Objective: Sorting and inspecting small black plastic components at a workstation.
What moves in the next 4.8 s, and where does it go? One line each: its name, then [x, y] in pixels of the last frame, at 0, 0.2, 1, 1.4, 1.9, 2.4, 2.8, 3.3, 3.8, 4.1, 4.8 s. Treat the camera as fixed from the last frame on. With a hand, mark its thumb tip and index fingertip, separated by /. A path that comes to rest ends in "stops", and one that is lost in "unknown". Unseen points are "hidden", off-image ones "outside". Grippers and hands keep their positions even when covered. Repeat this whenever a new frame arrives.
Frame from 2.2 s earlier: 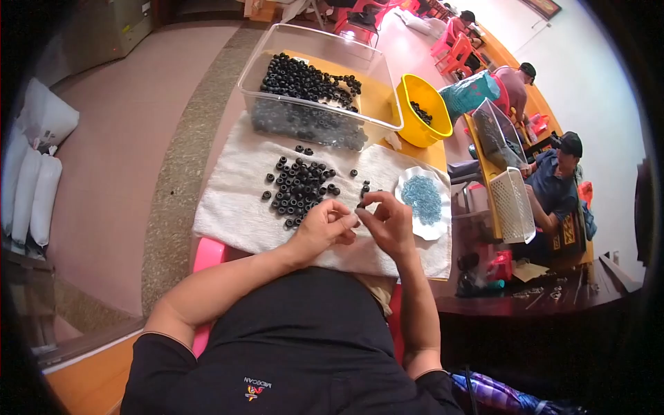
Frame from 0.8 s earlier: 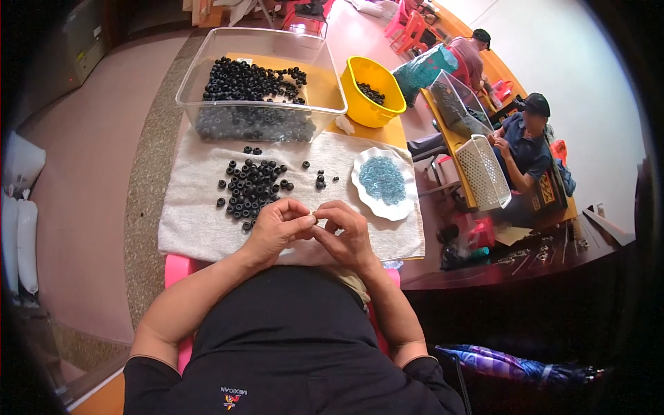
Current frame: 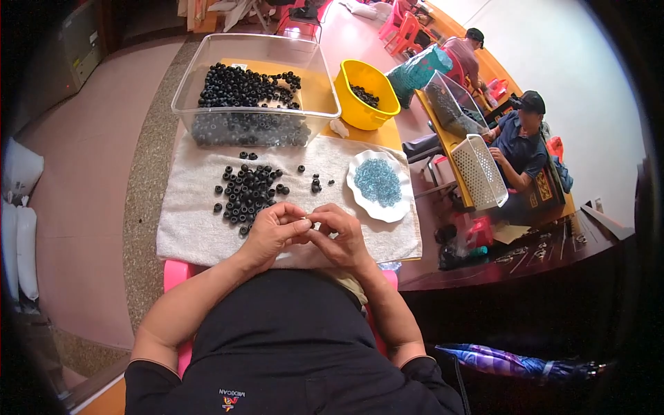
right hand: [308, 231]/[310, 218] [311, 234]/[310, 220] [384, 207]/[377, 201] [380, 205]/[375, 199] [377, 205]/[374, 195] [373, 208]/[373, 200] [366, 215]/[370, 203] [366, 213]/[371, 208] [377, 208]/[379, 201] [375, 208]/[376, 203] [323, 234]/[323, 226]

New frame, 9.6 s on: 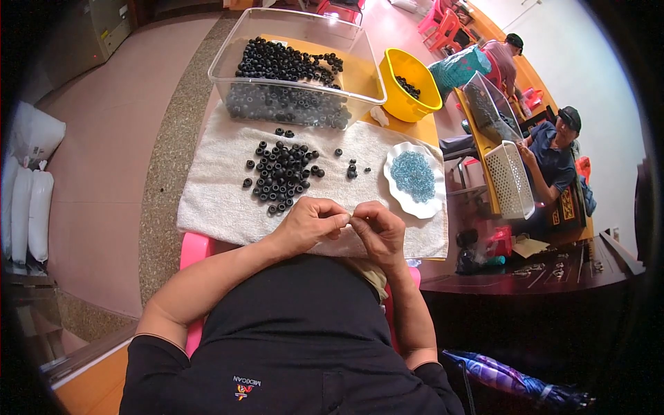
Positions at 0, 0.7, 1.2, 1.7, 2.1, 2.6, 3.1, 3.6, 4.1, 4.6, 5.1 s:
right hand: [354, 221]/[355, 217] [353, 218]/[353, 213] [353, 220]/[353, 215] [350, 218]/[351, 214] [390, 200]/[392, 196] [354, 223]/[350, 210] [353, 222]/[348, 216] [353, 220]/[349, 220] [355, 223]/[350, 222] [354, 227]/[350, 224] [352, 227]/[347, 213]

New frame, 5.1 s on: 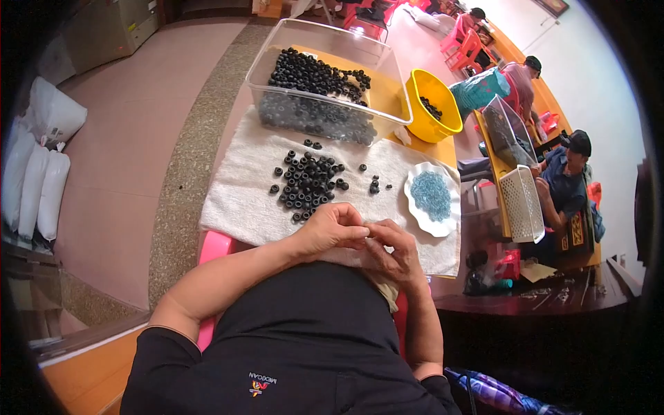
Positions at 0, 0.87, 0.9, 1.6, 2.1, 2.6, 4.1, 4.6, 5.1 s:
small black plastic insert: [389, 187] [389, 187] [389, 187] [379, 191] [366, 215] [370, 219] hidden hidden hidden
left hand: [365, 229]/[361, 227] [367, 241]/[366, 237] [367, 241]/[366, 237] [367, 238]/[366, 232] [365, 234]/[368, 223] [364, 235]/[367, 225] [365, 244]/[363, 238] [364, 239]/[361, 236] [365, 235]/[360, 231]
right hand: [370, 240]/[367, 226] [401, 184]/[398, 178] [401, 187]/[397, 181] [386, 200]/[383, 192] [371, 218]/[368, 214] [374, 221]/[372, 217] [371, 236]/[373, 229] [370, 236]/[373, 232] [366, 243]/[374, 226]

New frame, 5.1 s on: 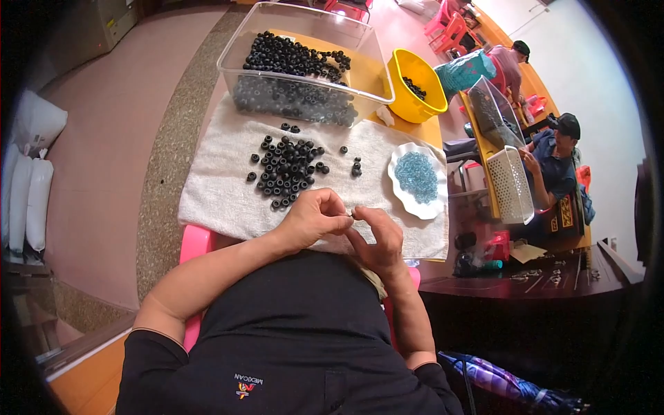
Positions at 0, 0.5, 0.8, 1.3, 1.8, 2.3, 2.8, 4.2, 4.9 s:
black plastic ring component: [356, 172] [356, 172] [356, 172] [356, 172] [356, 172] [356, 171] [353, 180] [355, 183] [344, 202]
left hand: [349, 220]/[343, 215] [348, 224]/[341, 217] [348, 217]/[343, 213] [348, 213]/[347, 212] [348, 215]/[346, 214] [349, 215]/[347, 216] [349, 214]/[346, 214] [346, 204]/[346, 201] [341, 205]/[342, 202]
right hand: [350, 228]/[358, 210] [347, 229]/[353, 215] [349, 223]/[355, 211] [432, 136]/[436, 128] [366, 170]/[365, 161] [357, 179]/[360, 170] [361, 185]/[364, 177] [362, 192]/[362, 180] [343, 210]/[348, 199]

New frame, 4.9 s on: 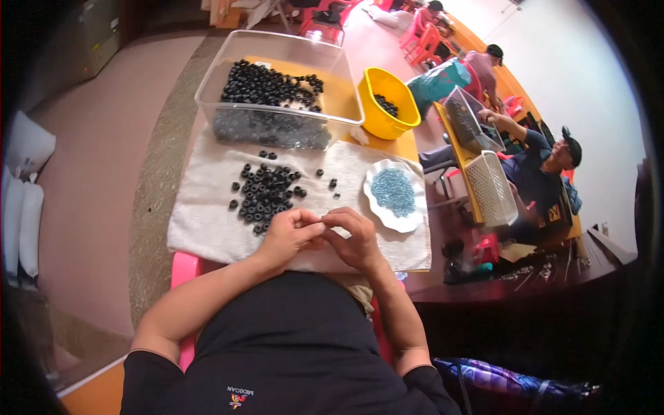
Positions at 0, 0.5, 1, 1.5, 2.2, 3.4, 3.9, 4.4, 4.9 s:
left hand: [320, 226]/[321, 223] [318, 225]/[320, 224] [318, 223]/[320, 224] [318, 222]/[320, 222] [316, 221]/[318, 222] [314, 218]/[317, 219] [310, 215]/[313, 216] [312, 217]/[314, 218] [316, 218]/[317, 220]
right hand: [322, 231]/[326, 220] [325, 231]/[325, 222] [325, 230]/[326, 225] [326, 231]/[326, 226] [328, 231]/[326, 227] [321, 230]/[327, 226] [320, 231]/[324, 224] [318, 232]/[325, 227] [340, 217]/[340, 214]

